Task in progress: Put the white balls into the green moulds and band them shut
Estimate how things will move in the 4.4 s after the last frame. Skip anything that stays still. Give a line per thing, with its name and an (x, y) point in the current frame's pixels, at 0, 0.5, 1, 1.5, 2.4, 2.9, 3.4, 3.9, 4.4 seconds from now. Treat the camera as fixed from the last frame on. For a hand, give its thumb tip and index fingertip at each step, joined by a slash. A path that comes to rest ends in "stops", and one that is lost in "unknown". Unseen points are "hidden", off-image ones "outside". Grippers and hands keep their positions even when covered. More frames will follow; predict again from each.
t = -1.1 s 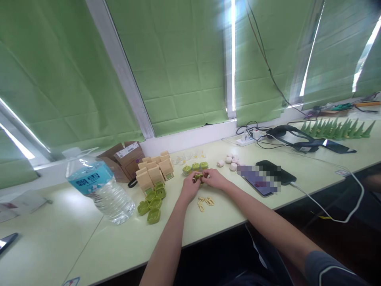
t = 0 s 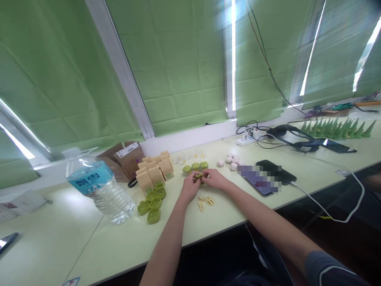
white ball: (220, 164) (220, 164) (220, 164) (220, 164) (220, 163) (220, 163) (203, 169) stops
left hand: (200, 180)/(201, 176) (200, 179)/(201, 176) (199, 179)/(201, 176) (200, 180)/(201, 175) (197, 176)/(198, 176) (197, 177)/(198, 176) (195, 176)/(197, 175) (202, 180)/(200, 169) (203, 177)/(196, 169)
right hand: (202, 179)/(205, 181) (202, 179)/(205, 181) (203, 180)/(205, 180) (202, 180)/(203, 179) (209, 165)/(208, 163) (219, 169)/(216, 161) (202, 171)/(202, 167) (201, 174)/(200, 167) (203, 171)/(202, 166)

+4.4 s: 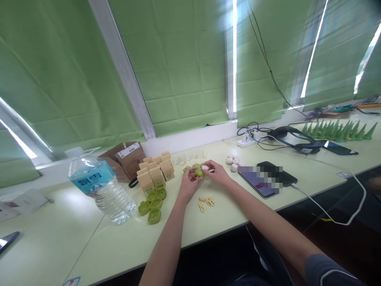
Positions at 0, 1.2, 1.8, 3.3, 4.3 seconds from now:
white ball: (205, 168) (201, 171) (201, 172) (202, 176) (202, 177)
right hand: (204, 171)/(203, 167) (202, 173)/(201, 168) (202, 173)/(200, 168) (201, 179)/(198, 175) (202, 181)/(199, 177)

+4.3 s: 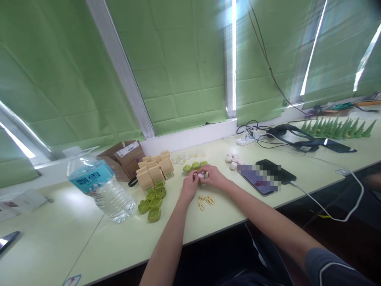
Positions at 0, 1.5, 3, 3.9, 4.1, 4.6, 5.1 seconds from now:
right hand: (201, 179)/(198, 175) (201, 172)/(198, 170) (203, 174)/(205, 173) (204, 175)/(205, 175) (204, 173)/(204, 172) (203, 176)/(206, 174) (207, 155)/(205, 152)

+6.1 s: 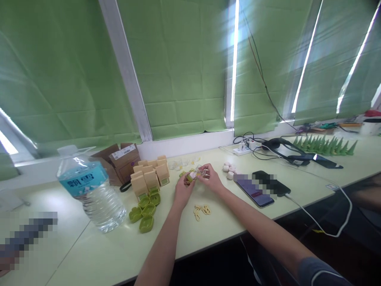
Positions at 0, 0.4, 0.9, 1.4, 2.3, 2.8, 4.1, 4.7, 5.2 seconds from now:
green mould: (189, 178) (183, 176) (192, 179) (196, 180) (198, 185) (197, 185) (198, 178) (200, 184) (208, 168)
left hand: (195, 180)/(191, 173) (190, 176)/(185, 171) (195, 184)/(194, 173) (198, 187)/(198, 175) (203, 190)/(202, 179) (202, 191)/(201, 180) (197, 182)/(193, 173) (196, 178)/(197, 178) (193, 177)/(194, 177)
right hand: (199, 177)/(203, 171) (201, 180)/(202, 167) (201, 180)/(201, 170) (201, 180)/(200, 175) (201, 181)/(199, 181) (199, 188)/(199, 181) (199, 183)/(198, 175) (197, 194)/(199, 180) (204, 174)/(209, 165)

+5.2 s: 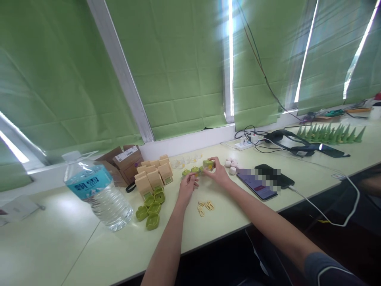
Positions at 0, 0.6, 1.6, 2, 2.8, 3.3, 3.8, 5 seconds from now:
green mould: (159, 197) (159, 197) (159, 197) (159, 197) (159, 197) (159, 197) (176, 177) (191, 179)
left hand: (194, 175)/(195, 174) (187, 180)/(187, 177) (190, 182)/(188, 172) (192, 184)/(189, 171) (191, 182)/(188, 170) (194, 178)/(194, 176) unknown
right hand: (205, 171)/(209, 162) (213, 173)/(213, 164) (214, 170)/(211, 163) (214, 170)/(212, 163) (210, 170)/(213, 160) (170, 194)/(165, 191) (179, 177)/(178, 176) (199, 194)/(202, 194)

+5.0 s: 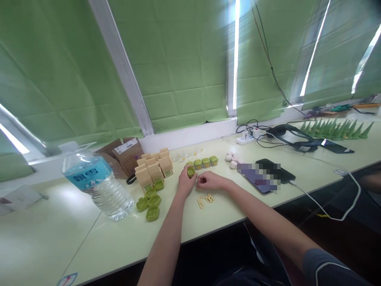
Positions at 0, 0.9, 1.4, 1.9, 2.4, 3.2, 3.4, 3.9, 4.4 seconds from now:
green mould: (190, 172) (194, 174) (194, 174) (195, 174) (196, 175) (198, 175) (196, 173) (196, 174) (197, 176)
yellow band: (198, 180) (198, 171) (197, 173) stops
left hand: (196, 174)/(193, 168) (201, 177)/(198, 171) (200, 178)/(199, 170) (201, 178)/(201, 168) (201, 178)/(201, 168) (201, 178)/(202, 168) (200, 176)/(200, 166) (200, 178)/(201, 168) (200, 181)/(203, 170)
right hand: (199, 186)/(202, 187) (199, 174)/(198, 171) (199, 175)/(197, 173) (201, 174)/(199, 173) (202, 174)/(199, 174) (200, 174)/(199, 176) (199, 172)/(196, 173) (199, 173)/(197, 174) (200, 175)/(198, 176)

